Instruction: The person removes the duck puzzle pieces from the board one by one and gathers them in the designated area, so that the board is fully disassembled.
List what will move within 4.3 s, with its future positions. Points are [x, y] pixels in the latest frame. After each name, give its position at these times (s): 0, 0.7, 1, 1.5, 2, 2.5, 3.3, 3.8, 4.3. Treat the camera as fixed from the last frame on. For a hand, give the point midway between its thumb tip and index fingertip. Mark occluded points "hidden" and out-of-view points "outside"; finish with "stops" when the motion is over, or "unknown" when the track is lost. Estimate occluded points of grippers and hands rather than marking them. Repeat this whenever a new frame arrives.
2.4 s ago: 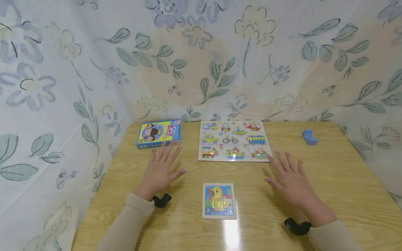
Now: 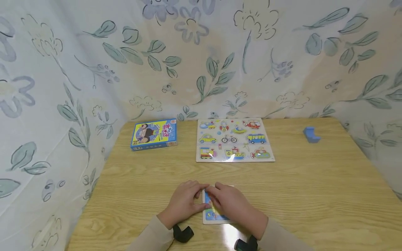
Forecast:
blue puzzle piece with orange duck beak: [207, 194] [209, 194] [209, 194] [209, 194] [213, 195] [227, 189] [259, 182] [258, 180] [260, 183]
right hand: [209, 196] [210, 195] [210, 197] [208, 195] [211, 197] [228, 186] [260, 180] [257, 180] [216, 205]

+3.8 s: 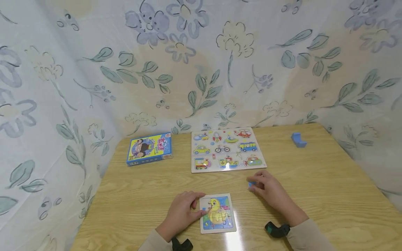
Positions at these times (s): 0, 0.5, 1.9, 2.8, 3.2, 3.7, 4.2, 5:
yellow duck head puzzle piece: [215, 202] [213, 202] [215, 203] [220, 199] [258, 181] [268, 185] stops
right hand: [250, 184] [212, 212] [210, 211] [220, 199] [259, 183] [271, 189] [271, 188] [221, 215]

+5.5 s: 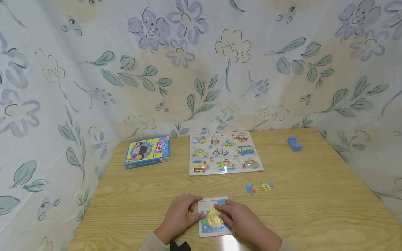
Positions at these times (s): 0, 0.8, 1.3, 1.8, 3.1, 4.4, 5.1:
blue corner puzzle piece with green and pink tab: [221, 202] [223, 205] [231, 201] [279, 180] [282, 184] stops
blue, green and yellow edge puzzle piece: [206, 215] [206, 215] [206, 215] [206, 215] [206, 215] [205, 218] [213, 210]
right hand: [218, 213] [220, 211] [229, 203] [276, 180] [224, 200] [205, 224] [216, 210]

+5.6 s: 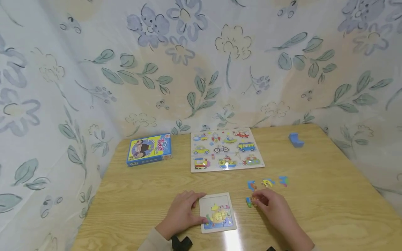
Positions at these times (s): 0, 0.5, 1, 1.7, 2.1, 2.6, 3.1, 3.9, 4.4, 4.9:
yellow duck body puzzle piece: [217, 211] [217, 211] [217, 211] [215, 214] [217, 214] [217, 212] [219, 210] [271, 195] stops
right hand: [254, 200] [254, 204] [235, 208] [210, 217] [212, 217] [214, 216] [218, 211] [275, 195] stops

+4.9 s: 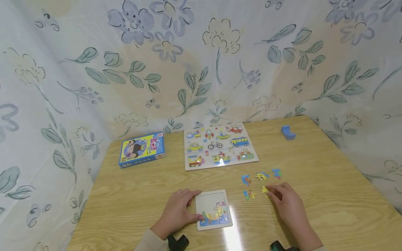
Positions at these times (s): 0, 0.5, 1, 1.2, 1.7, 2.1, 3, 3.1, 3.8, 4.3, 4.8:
pink and yellow edge puzzle piece: [221, 206] [221, 206] [220, 209] [221, 209] [220, 209] [223, 205] [290, 183] [287, 184] [283, 185] [280, 191] [280, 189]
right hand: [269, 192] [244, 199] [220, 213] [219, 213] [220, 211] [224, 206] [294, 182] [292, 183] [288, 182] [285, 189] [285, 185]

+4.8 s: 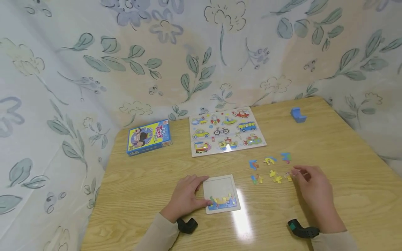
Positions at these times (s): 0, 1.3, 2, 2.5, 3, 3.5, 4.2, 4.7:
blue and green corner puzzle piece: [213, 206] [212, 205] [213, 204] [215, 203] [221, 205] [246, 185] [262, 192] [261, 195]
right hand: [294, 171] [214, 204] [214, 203] [216, 201] [224, 205] [247, 182] [263, 194] [261, 197]

